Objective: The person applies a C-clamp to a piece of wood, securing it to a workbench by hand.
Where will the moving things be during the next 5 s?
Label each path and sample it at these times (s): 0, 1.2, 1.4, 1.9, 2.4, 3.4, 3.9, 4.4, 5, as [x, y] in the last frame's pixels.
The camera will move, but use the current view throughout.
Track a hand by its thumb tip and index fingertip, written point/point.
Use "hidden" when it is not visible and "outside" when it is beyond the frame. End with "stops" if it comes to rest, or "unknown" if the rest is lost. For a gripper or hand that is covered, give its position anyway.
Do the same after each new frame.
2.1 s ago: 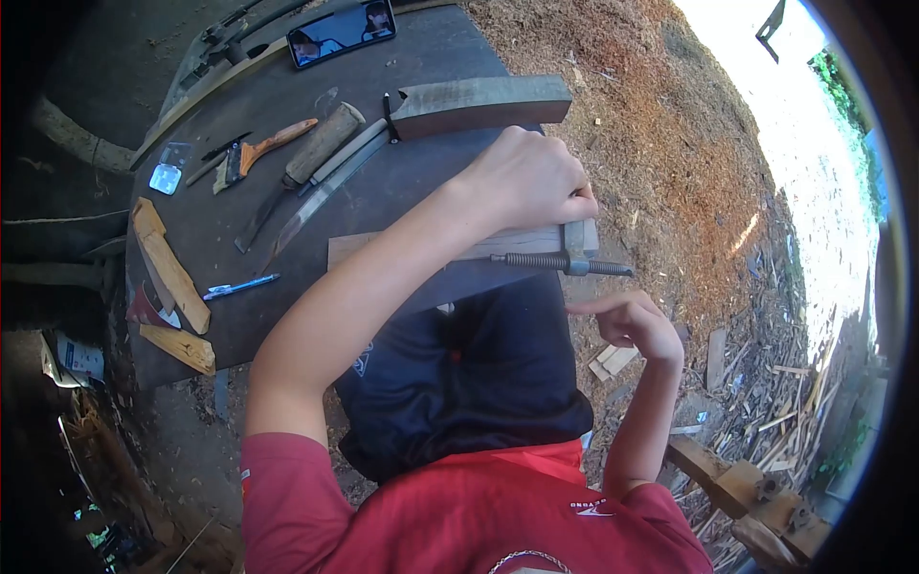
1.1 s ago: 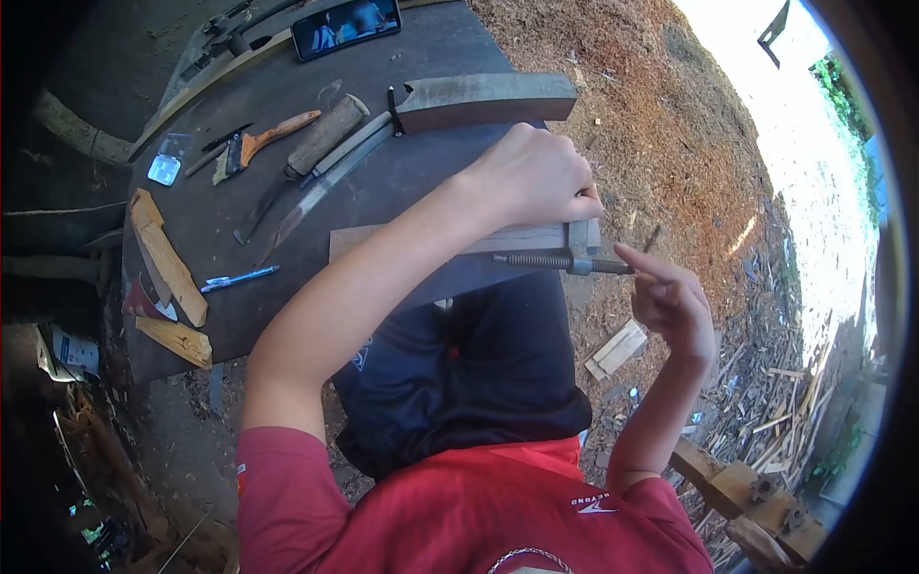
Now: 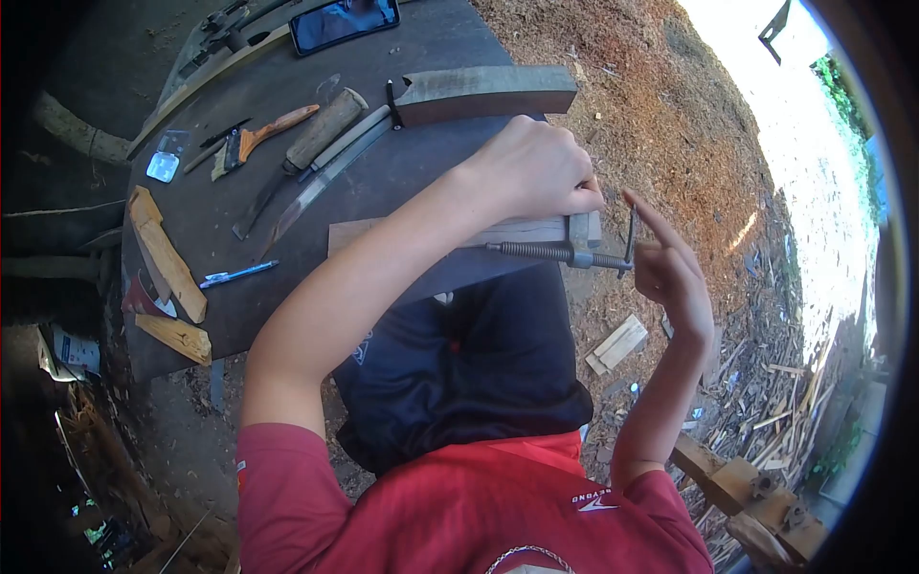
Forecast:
metal C-clamp: [577, 235] [579, 234] [578, 234] [577, 233] [577, 234] [578, 234] [578, 234] [578, 232] [632, 274]
left hand: [592, 199]/[577, 191] [585, 195]/[569, 188] [588, 195]/[574, 188] [585, 198]/[569, 190] [590, 198]/[575, 188] [587, 197]/[574, 189] [589, 196]/[575, 189] [591, 196]/[571, 187] [689, 252]/[648, 216]
right hand: [653, 254]/[631, 201] [640, 281]/[612, 236] [616, 285]/[588, 265] [650, 308]/[619, 271] [638, 282]/[615, 260] [644, 286]/[599, 244] [619, 280]/[594, 242] [602, 290]/[609, 231] [609, 290]/[646, 267]

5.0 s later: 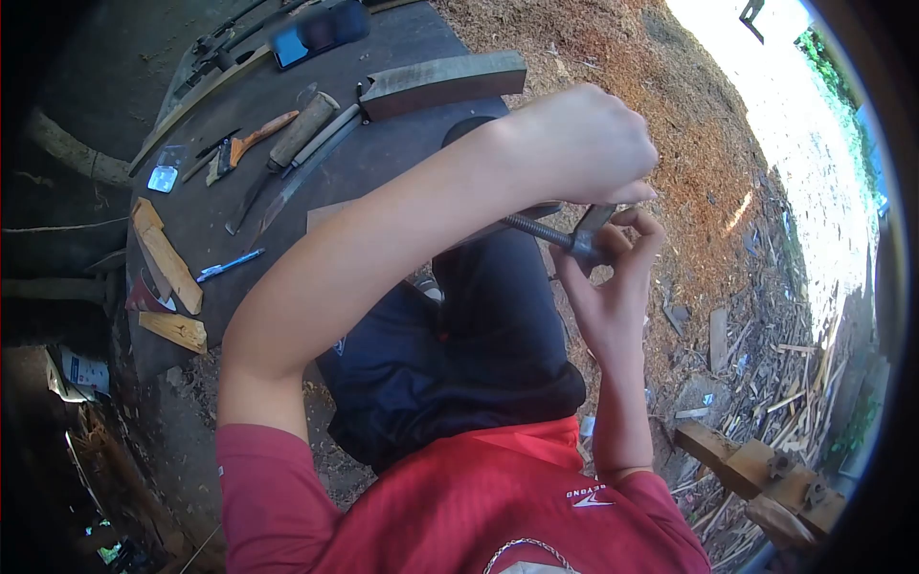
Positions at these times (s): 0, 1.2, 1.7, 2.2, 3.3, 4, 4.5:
metal C-clamp: [589, 225] [601, 217] [602, 214] [635, 223] [645, 206] [628, 210] [610, 215]
left hand: [646, 197]/[598, 168] [583, 216]/[584, 196] [578, 200]/[586, 187] [610, 207]/[612, 198] [623, 180]/[621, 174] [618, 186]/[615, 179] [597, 199]/[593, 189]
right hand: [566, 243]/[604, 218] [564, 228]/[549, 215] [569, 244]/[536, 232] [599, 255]/[583, 222] [653, 255]/[629, 239] [617, 228]/[573, 217] [591, 232]/[564, 224]

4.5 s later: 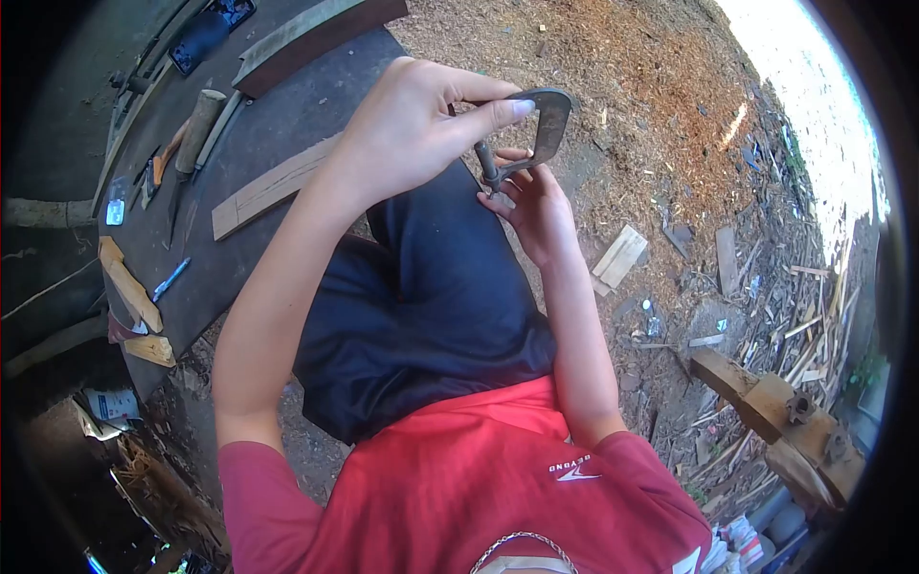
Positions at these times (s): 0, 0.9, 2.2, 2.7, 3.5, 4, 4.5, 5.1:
metal C-clamp: [549, 129] [533, 122] [569, 98] [544, 124] [525, 120] [522, 122] [516, 113] [515, 109]
flat wooden plank with pencil outline: [292, 177] [292, 177] [292, 177] [292, 177] [292, 177] [292, 177] [292, 177] [344, 148]
left hand: [506, 111]/[504, 100] [482, 103]/[485, 88] [522, 64]/[529, 57] [495, 98]/[506, 92] [474, 108]/[482, 88] [466, 111]/[476, 83] [473, 102]/[481, 72] [361, 165]/[352, 104]
right hand: [537, 155]/[503, 151] [519, 161]/[490, 153] [570, 198]/[525, 186] [542, 144]/[507, 132] [531, 118]/[509, 110] [489, 153]/[496, 131] [542, 130]/[488, 119] [544, 125]/[504, 131]

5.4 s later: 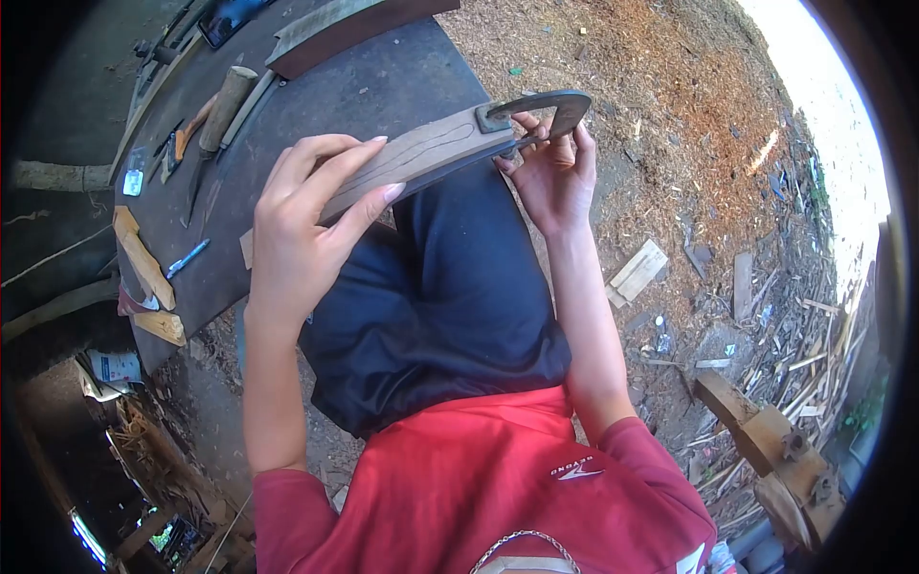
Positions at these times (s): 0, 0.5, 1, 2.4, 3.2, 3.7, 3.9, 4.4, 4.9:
metal C-clamp: [561, 112] [564, 107] [563, 107] [591, 110] [581, 101] [582, 98] [580, 113] [522, 165] [596, 109]
flat wooden plank with pencil outline: [382, 169] [383, 161] [287, 207] stops
left hand: [386, 192]/[377, 143] [387, 186]/[377, 140] [427, 174]/[424, 119] [637, 124]/[611, 112] [602, 99]/[644, 70] [606, 100]/[633, 74] [605, 106]/[628, 85] [602, 111]/[615, 94] [606, 112]/[618, 104]
right hand: [585, 125]/[548, 137] [584, 118]/[549, 133] [583, 116]/[547, 131] [580, 130]/[521, 116] [571, 146]/[549, 139] [559, 144]/[563, 127] [545, 146]/[541, 134] [554, 184]/[547, 177] [516, 137]/[499, 135]

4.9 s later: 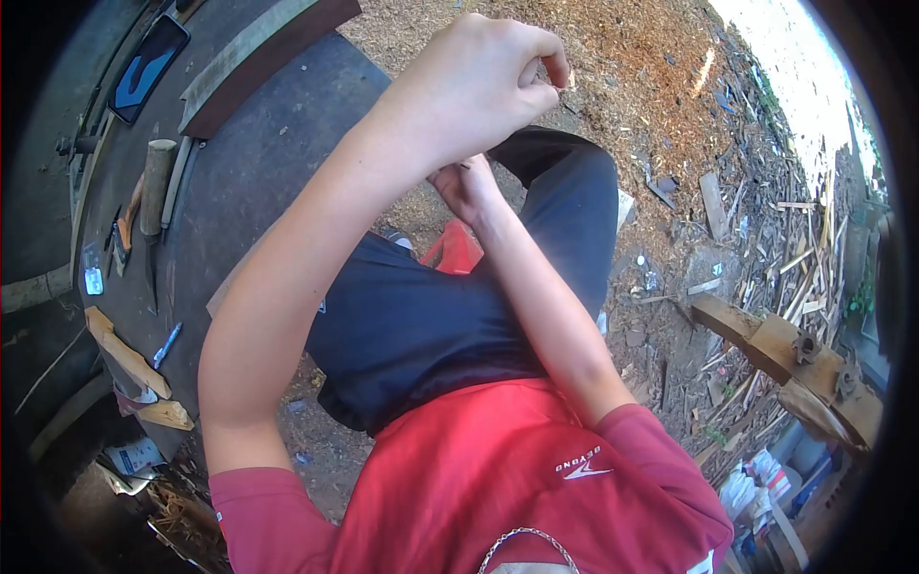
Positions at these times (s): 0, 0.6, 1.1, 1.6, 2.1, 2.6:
metal C-clamp: [528, 79] [531, 83] [472, 173] [533, 91] hidden hidden
left hand: [542, 84]/[553, 71] [555, 91]/[555, 82] [552, 88]/[543, 87] [556, 94]/[554, 94] [540, 90]/[549, 82] [534, 85]/[544, 86]
right hand: [453, 126]/[434, 129] [503, 137]/[478, 144] [505, 176]/[470, 200] [503, 143]/[482, 146] [440, 180]/[467, 143] [445, 163]/[482, 137]

